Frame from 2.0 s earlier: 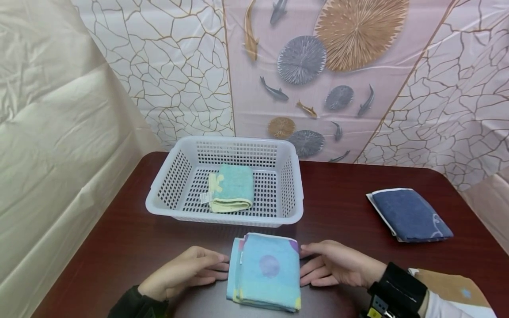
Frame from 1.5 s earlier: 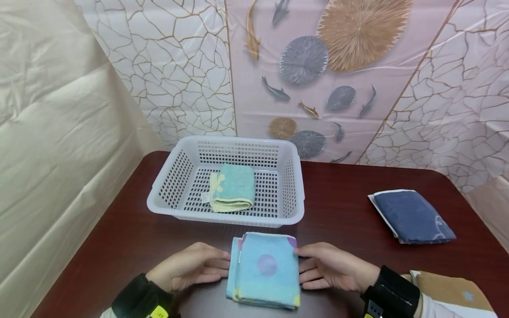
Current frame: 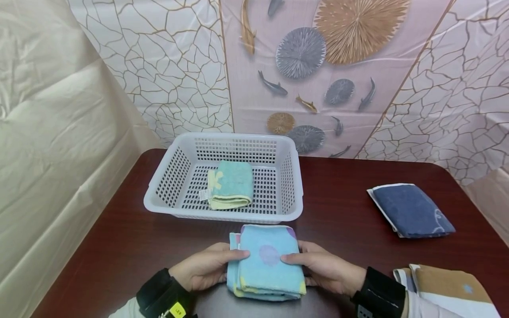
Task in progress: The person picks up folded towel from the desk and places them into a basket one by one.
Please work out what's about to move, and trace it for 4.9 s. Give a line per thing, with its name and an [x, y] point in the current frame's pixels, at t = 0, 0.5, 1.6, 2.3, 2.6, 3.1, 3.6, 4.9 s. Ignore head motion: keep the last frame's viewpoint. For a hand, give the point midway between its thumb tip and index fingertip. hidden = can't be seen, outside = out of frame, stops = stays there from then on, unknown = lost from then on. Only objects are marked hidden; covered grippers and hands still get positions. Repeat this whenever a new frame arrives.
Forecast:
light blue towel with purple dots: [267, 261] [266, 265] [266, 257] [262, 248] [259, 241] [250, 220] [243, 203] [234, 170]
left hand: [259, 251] [257, 252] [255, 245] [251, 236] [248, 230] [237, 211] [230, 195] [221, 160]
right hand: [285, 249] [286, 251] [285, 240] [284, 230] [280, 225] [271, 207] [265, 193] [256, 163]

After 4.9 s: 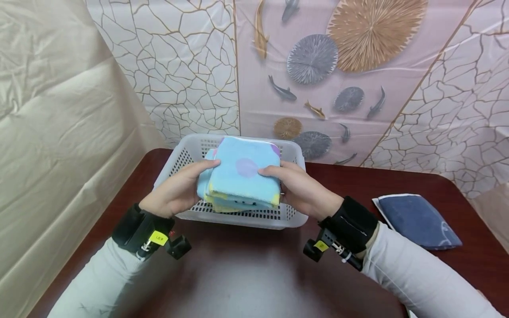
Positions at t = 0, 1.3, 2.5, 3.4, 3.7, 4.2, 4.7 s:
light blue towel with purple dots: [242, 173] [235, 158] [235, 158] [235, 164] [235, 169] [233, 172] [233, 176]
left hand: [229, 163] [225, 149] [227, 153] [232, 159] [233, 164] [231, 167] [229, 171]
right hand: [265, 167] [256, 153] [253, 151] [253, 158] [252, 162] [253, 162] [254, 168]

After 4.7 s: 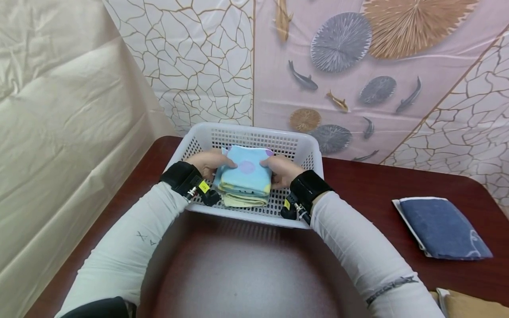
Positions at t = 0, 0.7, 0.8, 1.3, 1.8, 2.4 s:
left hand: [241, 165] [237, 160] [234, 159] [239, 158] [244, 148] [248, 171]
right hand: [266, 162] [268, 160] [268, 161] [273, 162] [282, 147] [297, 137]

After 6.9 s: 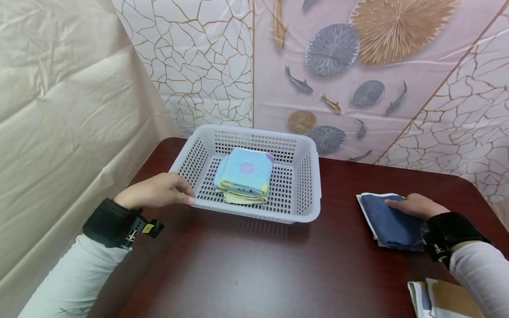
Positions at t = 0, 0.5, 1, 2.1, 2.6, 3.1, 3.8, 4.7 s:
dark blue folded towel: hidden hidden [377, 225] [344, 242] [334, 249] [326, 255] [305, 267] [283, 267]

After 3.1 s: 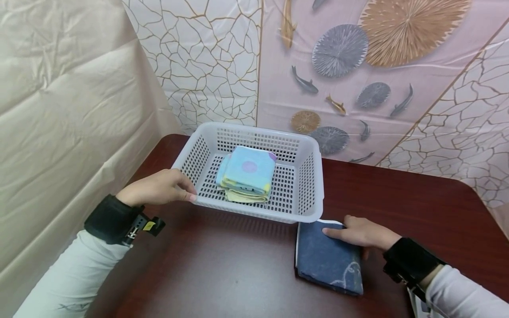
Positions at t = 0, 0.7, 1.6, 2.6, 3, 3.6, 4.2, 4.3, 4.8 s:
dark blue folded towel: [328, 256] [307, 267] [285, 267] stops
left hand: [201, 198] [201, 199] [203, 194] [215, 224] [231, 239] [251, 234] [257, 245] stops
right hand: [338, 228] [316, 240] [313, 233] [332, 248] [334, 252] [329, 253] [320, 252] [317, 252] [309, 253]

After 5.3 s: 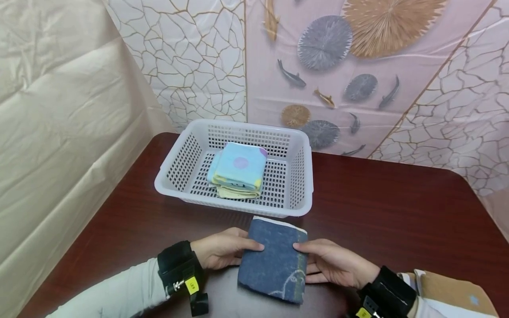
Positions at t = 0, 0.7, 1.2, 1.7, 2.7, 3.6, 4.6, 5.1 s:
dark blue folded towel: [274, 259] [280, 259] [283, 260] [284, 258] [283, 245] [270, 194] [254, 153] [252, 142]
left hand: [268, 243] [276, 245] [276, 247] [278, 244] [272, 224] [257, 177] [245, 138] [245, 128]
right hand: [294, 247] [293, 240] [294, 239] [295, 234] [295, 220] [287, 175] [272, 135] [272, 124]

